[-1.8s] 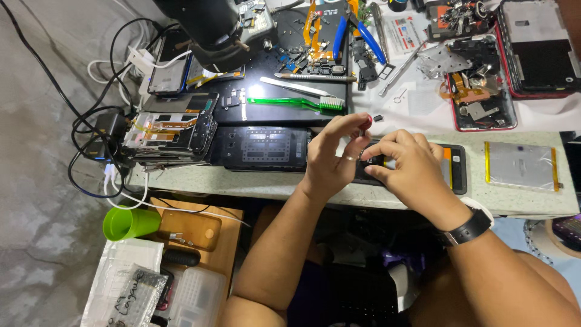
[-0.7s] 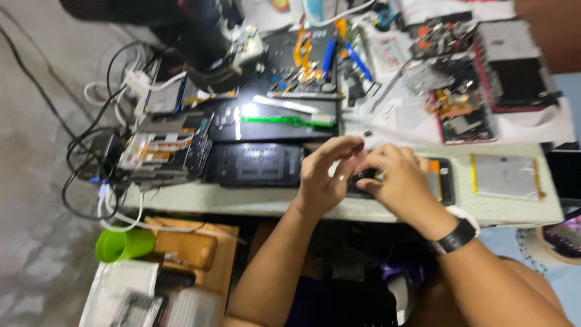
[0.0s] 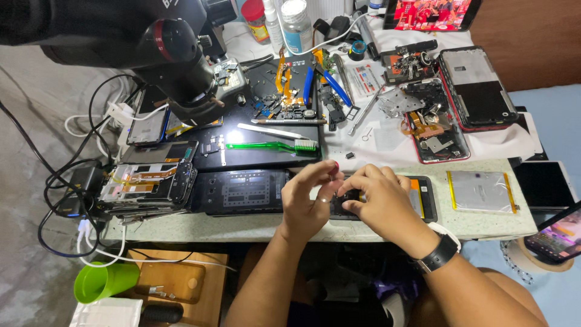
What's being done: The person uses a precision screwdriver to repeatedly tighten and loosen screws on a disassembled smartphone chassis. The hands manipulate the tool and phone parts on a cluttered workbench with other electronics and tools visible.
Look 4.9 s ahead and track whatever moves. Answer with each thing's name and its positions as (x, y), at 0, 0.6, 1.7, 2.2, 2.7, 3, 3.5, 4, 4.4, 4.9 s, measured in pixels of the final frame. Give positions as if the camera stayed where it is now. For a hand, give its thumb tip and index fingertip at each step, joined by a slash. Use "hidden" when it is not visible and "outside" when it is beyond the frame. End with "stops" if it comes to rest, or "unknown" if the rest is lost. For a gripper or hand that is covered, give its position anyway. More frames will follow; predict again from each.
precision screwdriver with red cap: (334, 177) (348, 182) (342, 173) (346, 176) (345, 183) (335, 179) (304, 176) (312, 178) (320, 177) (322, 181)
left hand: (339, 177)/(330, 158) (350, 186)/(342, 173) (351, 177)/(338, 161) (352, 180)/(343, 165) (351, 184)/(344, 168) (340, 179)/(326, 162) (314, 174)/(268, 169) (323, 172)/(276, 166) (316, 177)/(276, 165) (322, 182)/(280, 175)
right hand: (345, 207)/(343, 196) (346, 206)/(347, 190) (345, 198)/(349, 189) (346, 197)/(349, 185) (347, 199)/(349, 188) (342, 208)/(345, 193) (371, 200)/(379, 195) (364, 201)/(369, 192) (371, 191)/(375, 178) (370, 194)/(372, 179)

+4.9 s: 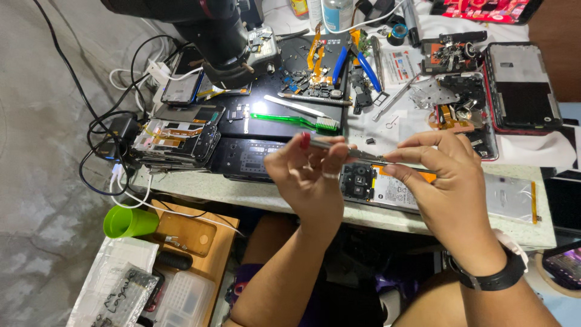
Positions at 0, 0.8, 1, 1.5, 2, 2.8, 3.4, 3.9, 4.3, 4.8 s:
precision screwdriver with red cap: (340, 150) (341, 151) (343, 153) (355, 159) (344, 154) (335, 161) (357, 179) (354, 173) stops
left hand: (341, 151)/(301, 139) (341, 151)/(302, 140) (344, 151)/(307, 141) (359, 165)/(327, 153) (347, 158)/(311, 146) (334, 165)/(290, 154) (369, 186)/(325, 180) (365, 183)/(321, 170) stops
right hand: (387, 171)/(392, 157) (387, 169)/(392, 158) (388, 169)/(393, 159) (392, 172)/(394, 166) (391, 168)/(395, 166) (410, 162)/(420, 130) (411, 167)/(416, 129) (408, 166)/(416, 132) stops

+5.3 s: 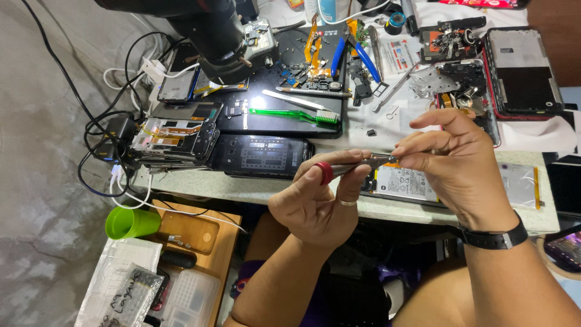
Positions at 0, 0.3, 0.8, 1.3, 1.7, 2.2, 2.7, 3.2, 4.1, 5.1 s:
precision screwdriver with red cap: (353, 166) (349, 159) (324, 145) (329, 146) (328, 144) (332, 164) (336, 166) (339, 167) (342, 164) (358, 161)
left hand: (362, 174)/(319, 163) (360, 165)/(314, 154) (335, 150)/(288, 133) (341, 151)/(298, 134) (341, 150)/(294, 133) (340, 170)/(323, 151) (344, 172)/(330, 154) (344, 172)/(333, 156) (349, 168)/(336, 143) (362, 164)/(356, 145)
right hand: (406, 156)/(415, 122) (393, 156)/(405, 134) (381, 162)/(388, 135) (382, 159)/(389, 135) (385, 159)/(389, 135) (351, 193)/(353, 171) (349, 196)/(349, 174) (350, 196)/(350, 176) (349, 195)/(349, 179) (356, 182)/(360, 173)

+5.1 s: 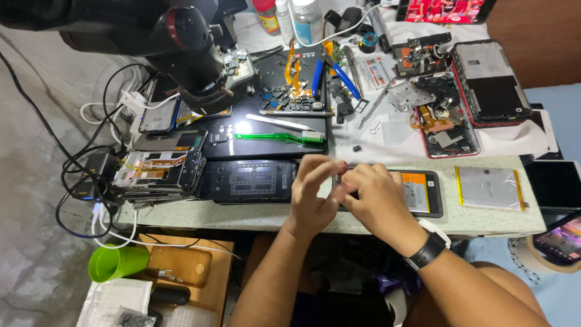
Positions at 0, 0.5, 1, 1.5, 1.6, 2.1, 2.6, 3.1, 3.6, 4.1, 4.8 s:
precision screwdriver with red cap: (340, 179) (337, 178) (335, 176) (341, 181) (338, 180) (334, 179) (335, 180) (336, 181) (339, 179) (339, 180) (270, 162)
left hand: (343, 181)/(336, 164) (342, 174)/(335, 161) (338, 173)/(333, 157) (346, 180)/(340, 165) (346, 177)/(335, 166) (344, 175)/(332, 159) (342, 175)/(333, 162) (344, 177)/(332, 164) (343, 179)/(337, 162) (346, 180)/(337, 166) (270, 165)/(238, 161)
right hand: (340, 197)/(343, 188) (340, 198)/(344, 187) (337, 199)/(346, 191) (341, 199)/(343, 190) (339, 197)/(343, 189) (339, 197)/(342, 190) (339, 198)/(341, 193) (339, 195)/(343, 187) (340, 197)/(346, 190) (340, 194)/(345, 186) (344, 213)/(342, 208)

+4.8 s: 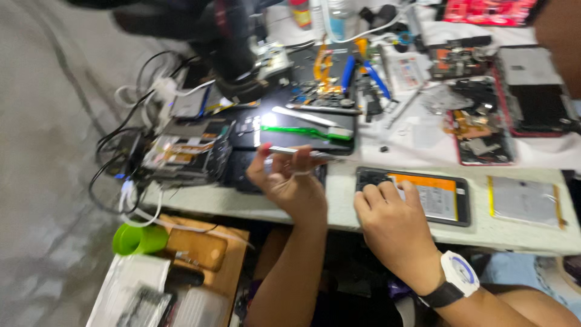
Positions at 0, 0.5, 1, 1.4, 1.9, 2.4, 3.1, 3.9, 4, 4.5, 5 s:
precision screwdriver with red cap: (300, 153) (332, 162) (339, 168) (350, 167) (351, 167) (352, 167) (349, 167) (340, 170) stops
left hand: (300, 155)/(268, 149) (340, 157)/(290, 154) (349, 161)/(299, 156) (355, 168)/(315, 155) (359, 165)/(319, 159) (360, 166)/(320, 159) (355, 164)/(316, 154) (344, 170)/(292, 165) (347, 171)/(295, 167) (353, 175)/(300, 168) (360, 171)/(305, 161)
right hand: (368, 211)/(367, 206) (400, 189)/(404, 173) (390, 191)/(393, 181) (392, 186)/(398, 177) (388, 186)/(396, 175) (389, 184)/(399, 170) (392, 186)/(395, 178) (396, 178)/(401, 176) (396, 180)/(402, 177) (396, 181)/(402, 176) (390, 179)/(396, 175)

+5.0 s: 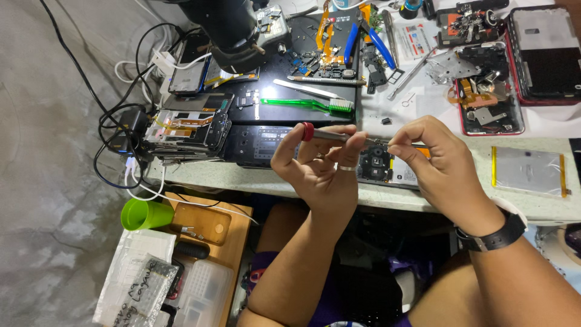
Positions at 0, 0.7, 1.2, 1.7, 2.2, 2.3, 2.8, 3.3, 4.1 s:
precision screwdriver with red cap: (344, 137) (345, 138) (342, 136) (344, 141) (352, 145) (353, 145) (358, 140) (360, 137) (367, 137)
left hand: (361, 140)/(303, 129) (364, 141)/(306, 130) (357, 138)/(304, 127) (354, 145)/(332, 128) (362, 149)/(348, 128) (362, 148)/(348, 129) (364, 140)/(354, 118) (362, 143)/(356, 120) (368, 137)/(368, 115)
right hand: (393, 149)/(400, 145) (389, 153)/(395, 148) (385, 153)/(389, 145) (373, 185)/(373, 161) (371, 184)/(378, 155) (370, 184)/(379, 155) (367, 173)/(369, 152) (361, 161)/(367, 149) (364, 160)/(369, 149)

